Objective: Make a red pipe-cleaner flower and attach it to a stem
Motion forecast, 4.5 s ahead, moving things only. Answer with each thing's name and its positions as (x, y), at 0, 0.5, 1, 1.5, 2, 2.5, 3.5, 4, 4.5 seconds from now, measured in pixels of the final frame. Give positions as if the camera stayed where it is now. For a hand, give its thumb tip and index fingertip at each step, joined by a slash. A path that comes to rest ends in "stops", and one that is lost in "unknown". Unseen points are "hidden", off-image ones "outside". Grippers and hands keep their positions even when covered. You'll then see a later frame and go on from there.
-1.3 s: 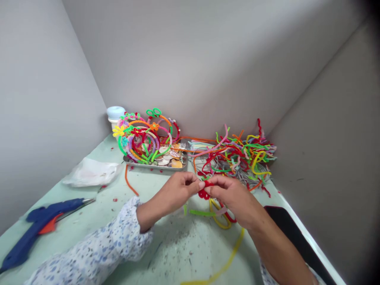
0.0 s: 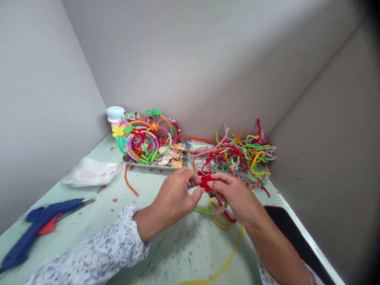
pipe-cleaner hoop with red flower: (207, 184) (206, 185) (206, 186) (203, 187) (207, 179) (200, 168) (195, 163) (181, 125) (156, 130)
left hand: (201, 187)/(201, 187) (200, 189)/(200, 188) (200, 190)/(201, 187) (201, 181)/(199, 187) (198, 180)/(202, 180) (192, 174)/(193, 173) (188, 168)/(187, 167) (184, 171)/(187, 177) (191, 184)/(193, 191)
right hand: (208, 182)/(207, 184) (209, 184)/(206, 184) (208, 184)/(205, 183) (204, 186)/(202, 186) (215, 169)/(209, 177) (210, 177)/(211, 172) (218, 175)/(217, 177) (206, 132)/(203, 134) (172, 133)/(175, 135)

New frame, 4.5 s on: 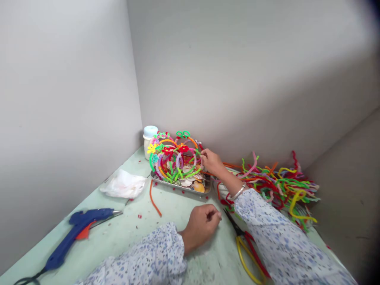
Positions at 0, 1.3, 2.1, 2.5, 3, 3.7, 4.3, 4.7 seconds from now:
right hand: (199, 155)/(200, 156) outside (300, 279)/(329, 262) outside outside outside outside outside

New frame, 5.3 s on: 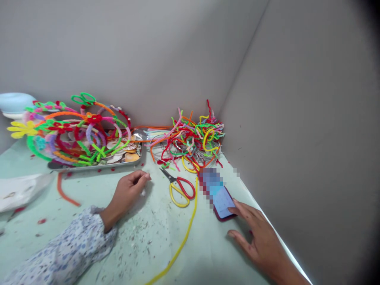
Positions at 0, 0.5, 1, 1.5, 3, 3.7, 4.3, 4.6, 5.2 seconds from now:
right hand: (231, 229)/(233, 202) (236, 224)/(242, 200) (243, 218)/(248, 202) (245, 215)/(248, 205) (246, 210)/(247, 202) (222, 222)/(238, 197) (222, 218)/(237, 194) (222, 218)/(239, 194) (223, 214)/(240, 191)

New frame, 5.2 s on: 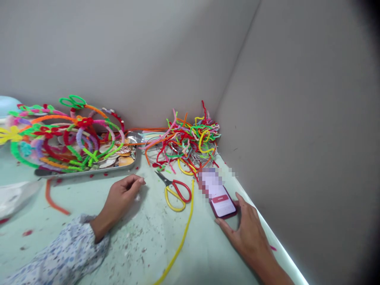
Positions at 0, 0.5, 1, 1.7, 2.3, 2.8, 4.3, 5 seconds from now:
right hand: (220, 217)/(237, 193) (229, 214)/(246, 192) (251, 208)/(255, 197) (247, 211)/(245, 200) (232, 208)/(229, 191) (235, 208)/(232, 198) (230, 210)/(228, 200) (230, 211)/(227, 200)

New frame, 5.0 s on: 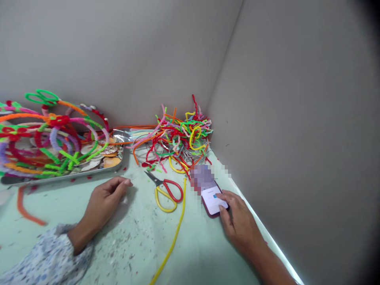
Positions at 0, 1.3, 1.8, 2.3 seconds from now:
right hand: (221, 208)/(219, 197) (231, 182)/(226, 175) (224, 171)/(219, 170) (224, 171)/(219, 169)

